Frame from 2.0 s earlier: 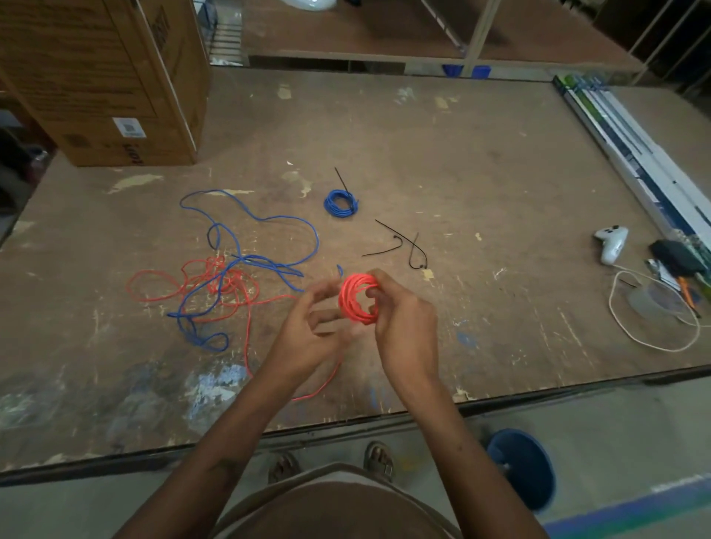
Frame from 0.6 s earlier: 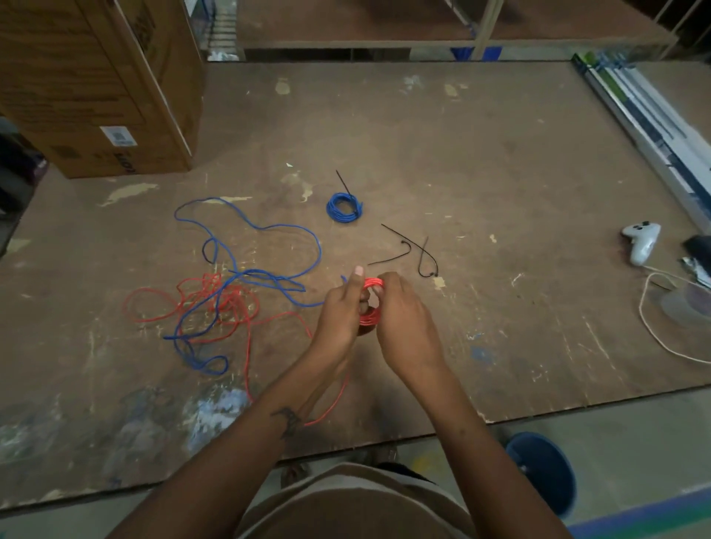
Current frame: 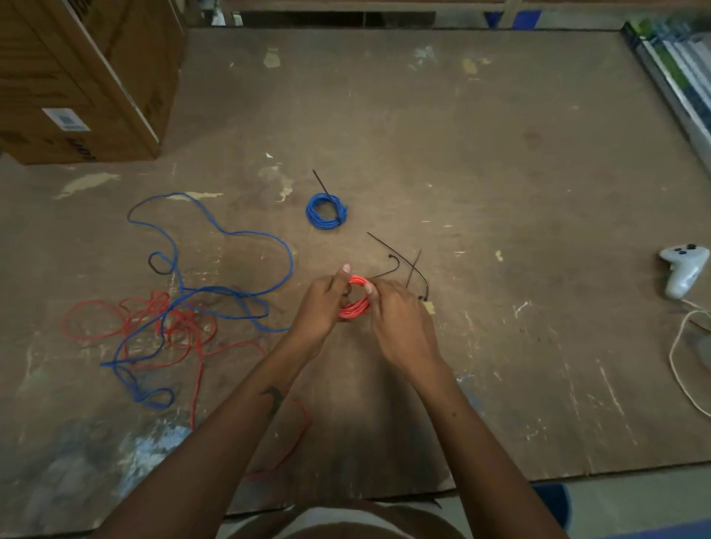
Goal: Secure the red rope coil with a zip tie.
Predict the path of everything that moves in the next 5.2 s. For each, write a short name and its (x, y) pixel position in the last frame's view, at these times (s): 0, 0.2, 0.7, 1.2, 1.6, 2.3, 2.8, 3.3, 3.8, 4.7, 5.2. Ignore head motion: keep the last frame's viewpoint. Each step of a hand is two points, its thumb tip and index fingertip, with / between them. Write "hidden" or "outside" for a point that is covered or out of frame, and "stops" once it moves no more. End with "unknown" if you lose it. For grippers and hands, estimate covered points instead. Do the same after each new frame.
red rope coil: (353, 298) (356, 293) (354, 295) (351, 309) (361, 323) (352, 340) (318, 353) (296, 378) (287, 392) (288, 389) (288, 384)
black zip tie: (389, 270) (389, 270) (371, 286) (360, 277) (379, 272) (342, 338) (320, 341) (310, 308) (306, 339) stops
left hand: (347, 261)/(353, 290) (348, 261)/(351, 287) (341, 266)/(353, 292) (335, 277)/(350, 304) (347, 286)/(366, 311) (336, 305)/(339, 329) (305, 323)/(314, 326) (282, 339)/(284, 343) (280, 352)/(284, 356) stops
right hand: (375, 280)/(371, 285) (384, 273)/(381, 273) (386, 289)/(382, 281) (389, 284)/(376, 273) (380, 290)/(380, 285) (359, 339)/(354, 328) (323, 351)/(319, 340) (310, 349)/(307, 336) (300, 362)/(302, 359) (304, 355)/(306, 359) (302, 353)/(305, 356)

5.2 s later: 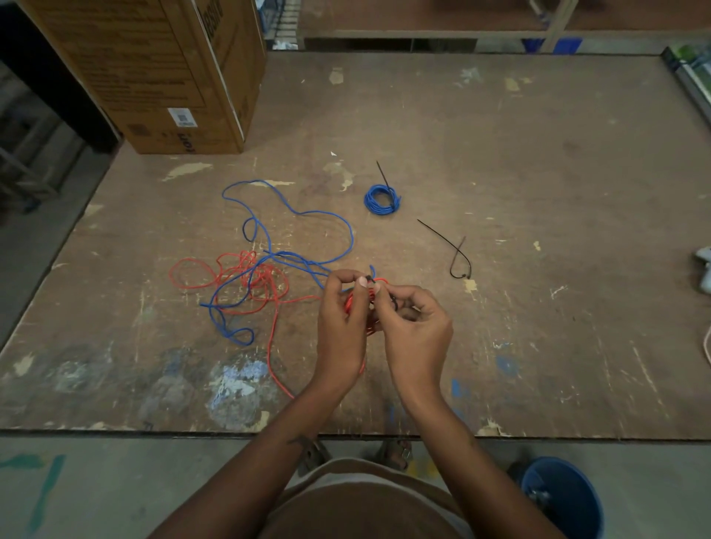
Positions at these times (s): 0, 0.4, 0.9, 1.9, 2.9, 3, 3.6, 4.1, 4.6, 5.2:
red rope coil: (367, 309) (367, 309) (370, 314) (379, 340) (367, 336) (368, 335) (367, 296) (390, 239) (365, 204) (345, 197)
black zip tie: (372, 289) (372, 289) (374, 295) (385, 300) (378, 271) (378, 271) (376, 266) (402, 222) (363, 213) (345, 202)
left hand: (362, 279)/(364, 284) (363, 279)/(364, 284) (369, 285)/(369, 289) (375, 303)/(376, 314) (371, 300)/(355, 316) (375, 299)/(355, 316) (357, 283)/(359, 281) (377, 238)/(377, 211) (350, 196)/(356, 201) (334, 198)/(334, 198)
right hand: (382, 282)/(382, 287) (381, 283)/(382, 289) (381, 282)/(382, 285) (388, 262)/(382, 274) (368, 280)/(374, 289) (367, 276)/(373, 287) (380, 277)/(374, 272) (394, 252)/(394, 238) (371, 217)/(364, 202) (349, 204)/(346, 192)

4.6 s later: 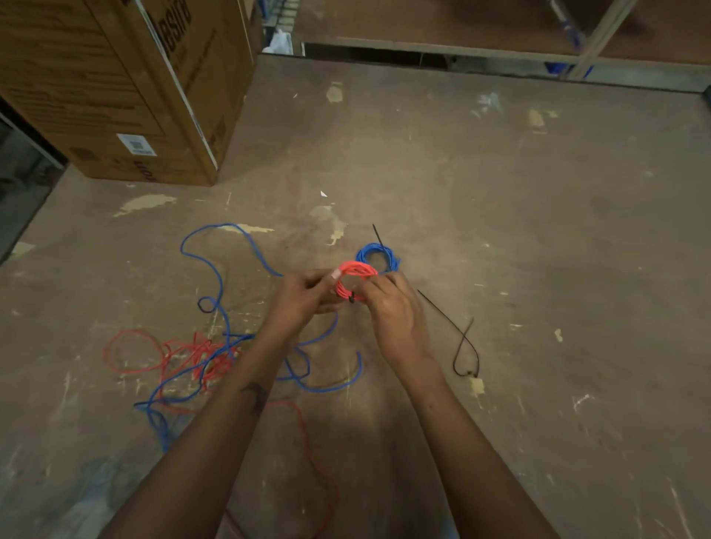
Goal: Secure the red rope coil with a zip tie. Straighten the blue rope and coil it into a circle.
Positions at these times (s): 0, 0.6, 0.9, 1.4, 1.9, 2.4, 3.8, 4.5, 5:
red rope coil: (355, 281) (334, 255) stops
black zip tie: (352, 297) (332, 264) stops
long loose blue rope: (228, 337) (228, 337) (228, 337) (228, 337) (243, 346) (219, 371) (245, 512) (290, 489) (299, 453)
left hand: (337, 270)/(345, 274) (321, 254)/(320, 253) (300, 264)/(299, 250) (239, 370)/(211, 338) (226, 373)/(211, 365) (170, 395)/(164, 398) outside/(252, 493) outside/(264, 451) outside/(307, 500)
right hand: (362, 299)/(354, 279) (337, 270)/(334, 251) (358, 318)/(354, 295) (285, 394)/(283, 359) (276, 385)/(292, 370) (238, 395)/(251, 387) (296, 494)/(307, 477) (290, 536)/(294, 533) (296, 488)/(280, 479)

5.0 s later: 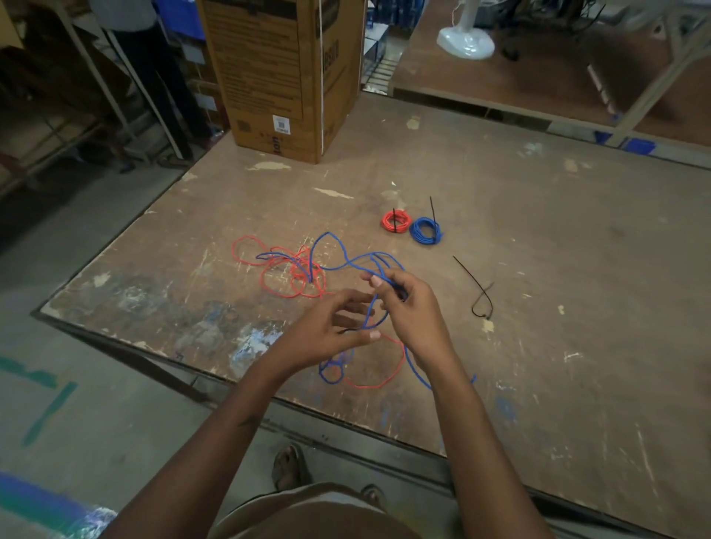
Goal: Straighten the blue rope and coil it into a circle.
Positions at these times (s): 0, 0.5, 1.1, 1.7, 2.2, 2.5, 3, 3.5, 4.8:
long loose blue rope: (372, 278) (364, 285) (360, 295) (365, 289) (344, 279) (330, 286) (336, 293) (346, 309) (375, 297)
left hand: (376, 327)/(373, 302) (333, 304)/(333, 305) (316, 301)/(307, 282) (345, 334)/(358, 318) (372, 350)/(371, 320) (372, 311)/(362, 312) (381, 299)/(350, 295) (383, 298)/(349, 308) (340, 266)/(347, 260)
right hand: (376, 275)/(365, 273) (393, 269)/(380, 270) (447, 277)/(433, 270) (395, 287)/(388, 272) (362, 287)/(353, 269) (358, 268)/(350, 259) (383, 280)/(369, 302) (383, 302)/(378, 299) (392, 292)/(387, 291)

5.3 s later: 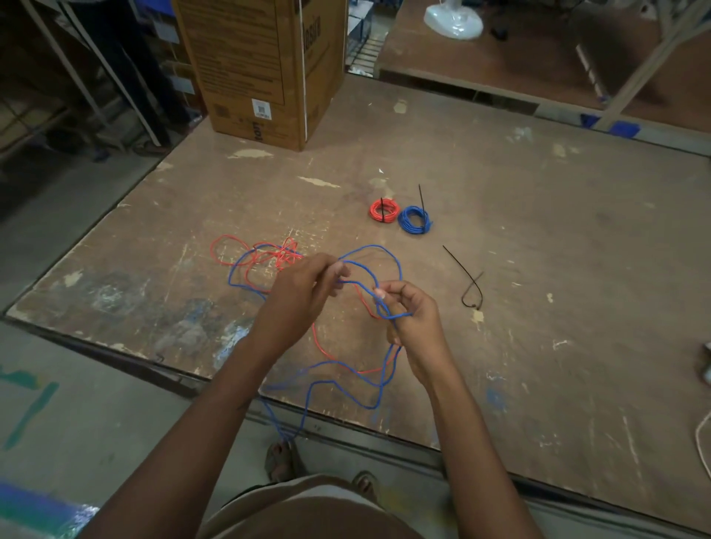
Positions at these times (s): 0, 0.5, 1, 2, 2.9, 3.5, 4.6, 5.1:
long loose blue rope: (372, 295) (370, 293) (358, 283) (341, 312) (351, 342) (389, 281) (380, 289) (377, 287)
left hand: (338, 261)/(344, 268) (319, 249)/(332, 253) (298, 231)/(320, 249) (305, 254)/(331, 222) (368, 334)/(368, 324) (337, 271)/(349, 280) (339, 280)/(335, 287) (345, 286)/(357, 293)
right hand: (377, 290)/(378, 290) (374, 296)/(364, 282) (401, 291)/(382, 290) (388, 349)/(414, 283) (399, 300)/(389, 274) (375, 343)/(360, 345) (398, 319)/(386, 320) (403, 317)/(394, 289)

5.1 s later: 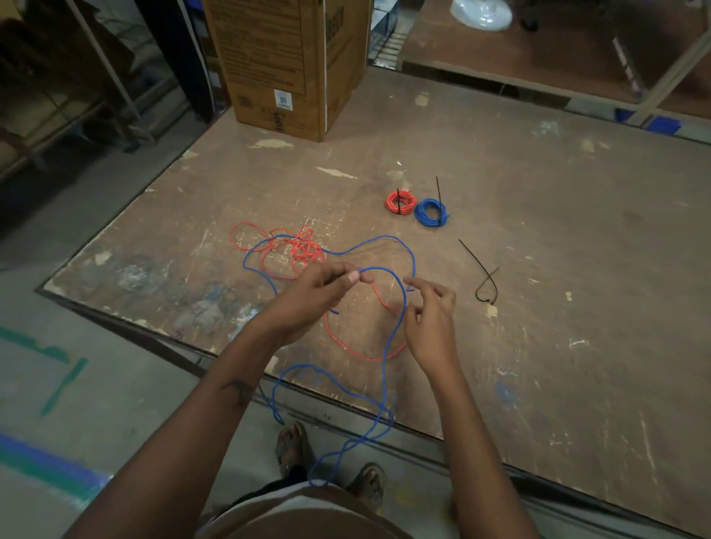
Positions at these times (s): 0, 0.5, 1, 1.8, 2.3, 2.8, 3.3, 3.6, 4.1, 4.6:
long loose blue rope: (389, 273) (381, 320) (339, 334) (376, 232) (360, 220) (343, 222) (346, 203) (382, 201) (426, 165) (410, 170)
left hand: (357, 271)/(369, 279) (363, 330)/(375, 321) (364, 291)/(369, 276) (362, 235)/(380, 216) (363, 236)/(357, 228) (352, 175)/(335, 174) (312, 160)/(298, 189) (329, 214)/(337, 227) (379, 206)/(404, 219) (384, 191)/(410, 196)
right hand: (415, 307)/(406, 278) (407, 301)/(400, 291) (437, 259)/(435, 247) (446, 233)/(442, 216) (427, 226)/(425, 219) (347, 218)/(324, 215) (354, 218)/(328, 228) (400, 218)/(373, 216) (455, 178)/(444, 187) (424, 232)/(405, 234)

